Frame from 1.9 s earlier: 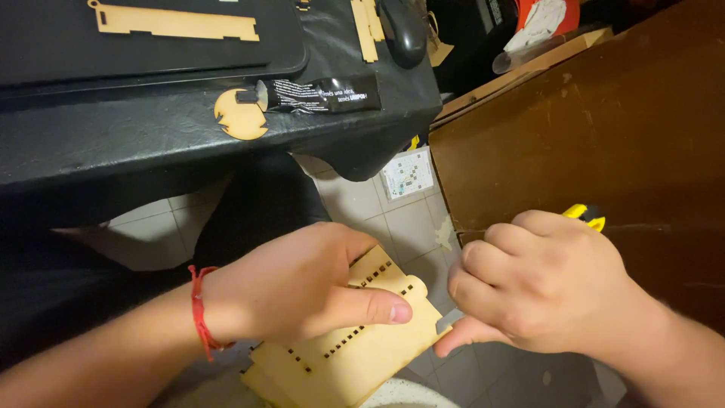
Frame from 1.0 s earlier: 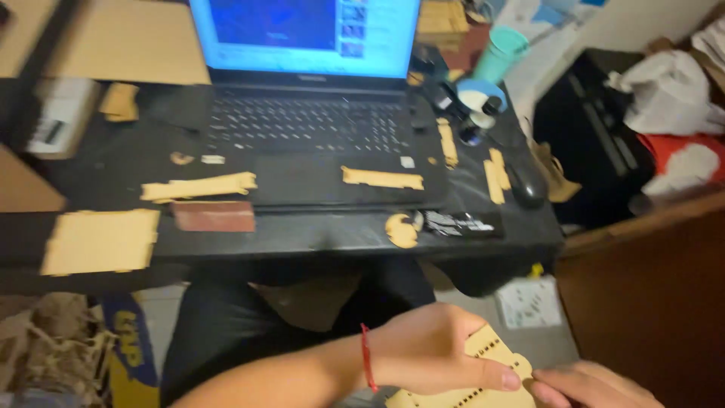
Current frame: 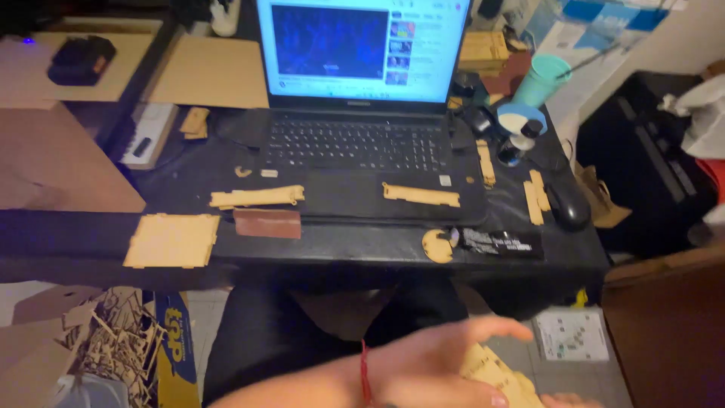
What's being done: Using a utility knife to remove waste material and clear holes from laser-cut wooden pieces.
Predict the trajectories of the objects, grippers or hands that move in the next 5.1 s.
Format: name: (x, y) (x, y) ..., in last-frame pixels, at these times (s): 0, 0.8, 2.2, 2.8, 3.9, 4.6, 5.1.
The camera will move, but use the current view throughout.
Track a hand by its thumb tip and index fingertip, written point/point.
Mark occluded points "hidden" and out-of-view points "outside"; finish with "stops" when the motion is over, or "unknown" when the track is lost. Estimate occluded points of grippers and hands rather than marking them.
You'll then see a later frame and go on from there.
yellow utility knife: hidden outside outside hidden hidden (402, 327) (381, 240)
wooden panel with rows of holes: (496, 380) outside (569, 357) (667, 298) hidden (593, 255) (593, 255)
narrow wooden strip with eyelet: (258, 195) (258, 195) (258, 195) (258, 195) (258, 195) (263, 199) (324, 232)
left hand: (495, 397)/(529, 339) (510, 398)/(514, 380) (477, 338)/(492, 327) (429, 352)/(444, 329) (176, 274)/(178, 265) (204, 193)/(207, 194) (247, 246)/(254, 240)

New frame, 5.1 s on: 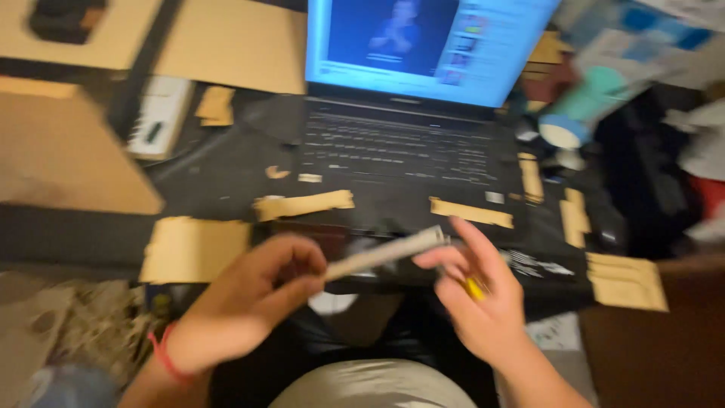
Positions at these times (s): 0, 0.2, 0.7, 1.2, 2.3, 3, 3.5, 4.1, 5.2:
yellow utility knife: (473, 288) (503, 292) (553, 371) (563, 405) (489, 394) (511, 385) (527, 378) outside outside
narrow wooden strip with eyelet: (379, 255) (425, 303) (462, 363) (472, 396) (445, 330) (462, 369) (455, 375) (461, 382) outside
left hand: (318, 283)/(323, 275) (372, 347)/(379, 336) (471, 401)/(508, 375) outside (455, 364)/(476, 382) (465, 393)/outside (471, 395)/outside (467, 395)/outside outside
right hand: (444, 285)/(454, 231) (483, 279)/(461, 270) (514, 350)/(483, 316) (547, 396)/(506, 380) (494, 396)/(480, 388) outside (529, 381)/(529, 378) outside outside/(542, 403)

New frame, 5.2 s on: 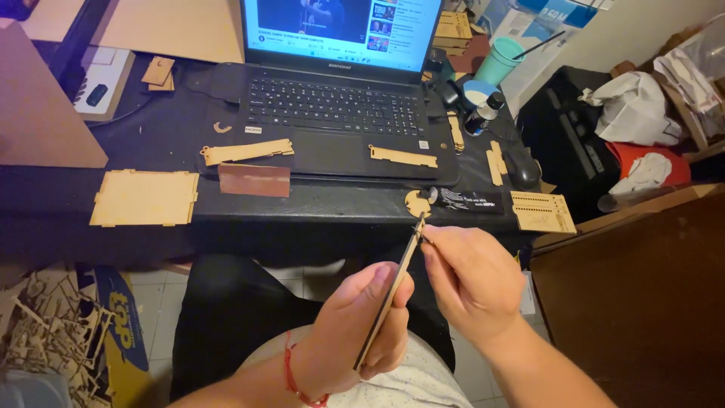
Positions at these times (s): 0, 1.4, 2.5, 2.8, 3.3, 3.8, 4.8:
yellow utility knife: (428, 240) (428, 239) hidden hidden (402, 354) (438, 280) (433, 294)
narrow wooden strip with eyelet: (390, 297) (397, 285) hidden hidden hidden (371, 272) (361, 241)
left hand: (388, 262)/(405, 306) (387, 256)/(386, 292) outside (337, 398)/(374, 355) (367, 357)/(343, 365) (336, 276)/(324, 316) (325, 232)/(339, 228)
right hand: (432, 242)/(427, 231) (429, 259)/(423, 254) (387, 374)/(394, 377) (402, 389)/(418, 380) (350, 368)/(375, 359) (413, 252)/(427, 263) (413, 268)/(423, 287)

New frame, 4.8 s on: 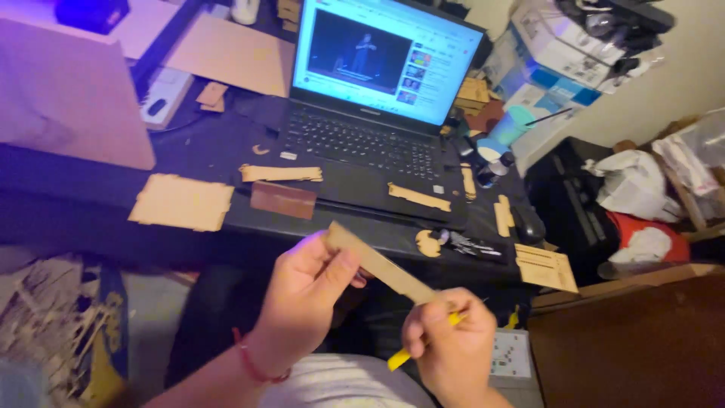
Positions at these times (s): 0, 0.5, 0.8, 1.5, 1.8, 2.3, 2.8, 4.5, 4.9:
yellow utility knife: (442, 326) (376, 338) hidden hidden hidden (350, 334) hidden hidden hidden
narrow wooden strip with eyelet: (383, 267) (342, 291) (336, 307) (331, 328) (329, 332) (333, 330) (333, 339) hidden (396, 358)
left hand: (355, 254)/(366, 253) (329, 257)/(325, 291) (323, 274)/(322, 300) (323, 294)/(317, 319) (321, 292)/(318, 322) (324, 293)/(321, 320) (330, 302)/(326, 326) unknown
right hand: (426, 300)/(433, 319) (376, 344)/(383, 340) (366, 310)/(372, 311) (371, 322)/(367, 325) (374, 265)/(378, 266) (359, 329)/(356, 330) (384, 272)/(377, 278) unknown

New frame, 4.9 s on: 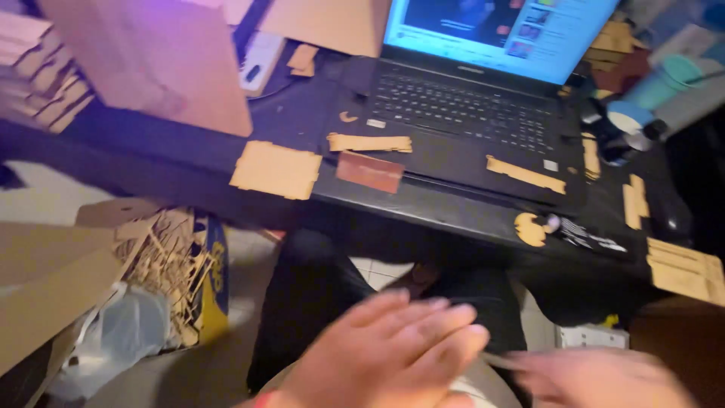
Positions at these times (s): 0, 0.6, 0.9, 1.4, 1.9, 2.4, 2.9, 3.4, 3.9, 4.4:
yellow utility knife: hidden hidden (589, 344) (687, 357) (631, 346) (558, 339) (504, 297) (494, 253) (489, 244) (487, 246)
narrow wooden strip with eyelet: (493, 360) (456, 366) (487, 307) (558, 289) (547, 281) (477, 301) (399, 256) (436, 238) (437, 231) (437, 231)
narrow wooden strip with eyelet: (370, 143) (370, 143) (370, 143) (370, 143) (370, 143) (370, 143) (370, 143) (366, 137) (369, 137) (370, 125)
left hand: (461, 394)/(459, 349) (424, 366)/(431, 358) (440, 324)/(450, 301) (500, 293)/(508, 245) (486, 277)/(491, 259) (434, 298)/(441, 290) (359, 243)/(362, 246) (327, 149)/(340, 121) (329, 131)/(338, 127) (326, 114)/(339, 109)
right hand: (504, 379)/(484, 348) (526, 384)/(505, 366) (543, 327)/(554, 310) (623, 325)/(678, 301) (609, 311)/(646, 289) (526, 314)/(527, 313) (474, 288)/(466, 276) (467, 238)/(464, 237) (467, 229)/(465, 231) (467, 229)/(465, 229)

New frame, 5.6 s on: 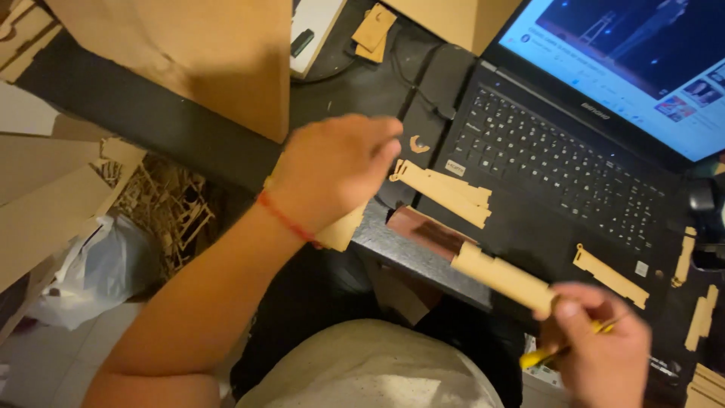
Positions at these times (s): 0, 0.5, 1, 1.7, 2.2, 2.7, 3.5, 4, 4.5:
yellow utility knife: (572, 341) (536, 239) (522, 220) (493, 214) (505, 201) (528, 378) (544, 389) (547, 396) outside
narrow wooden strip with eyelet: (512, 281) (461, 191) (445, 190) (444, 190) (437, 174) stops
plain rectangular wooden panel with tabs: (323, 215) (323, 215) (315, 199) (315, 205) (317, 200) (425, 332) (503, 305) (509, 310) (537, 355)
left hand: (385, 145)/(376, 152) (286, 224)/(290, 209) (293, 234)/(303, 200) (295, 236)/(342, 187) (298, 250)/(342, 176) (411, 369)/(464, 318) (522, 351)/(543, 324) (497, 320)/(502, 316) (535, 350)/(504, 366)
right hand: (558, 302)/(554, 292) (502, 203)/(500, 193) (488, 213)/(493, 189) (471, 220)/(468, 184) (474, 208)/(480, 170) (492, 369)/(494, 354) (528, 349)/(520, 347) (525, 363)/(528, 350) outside

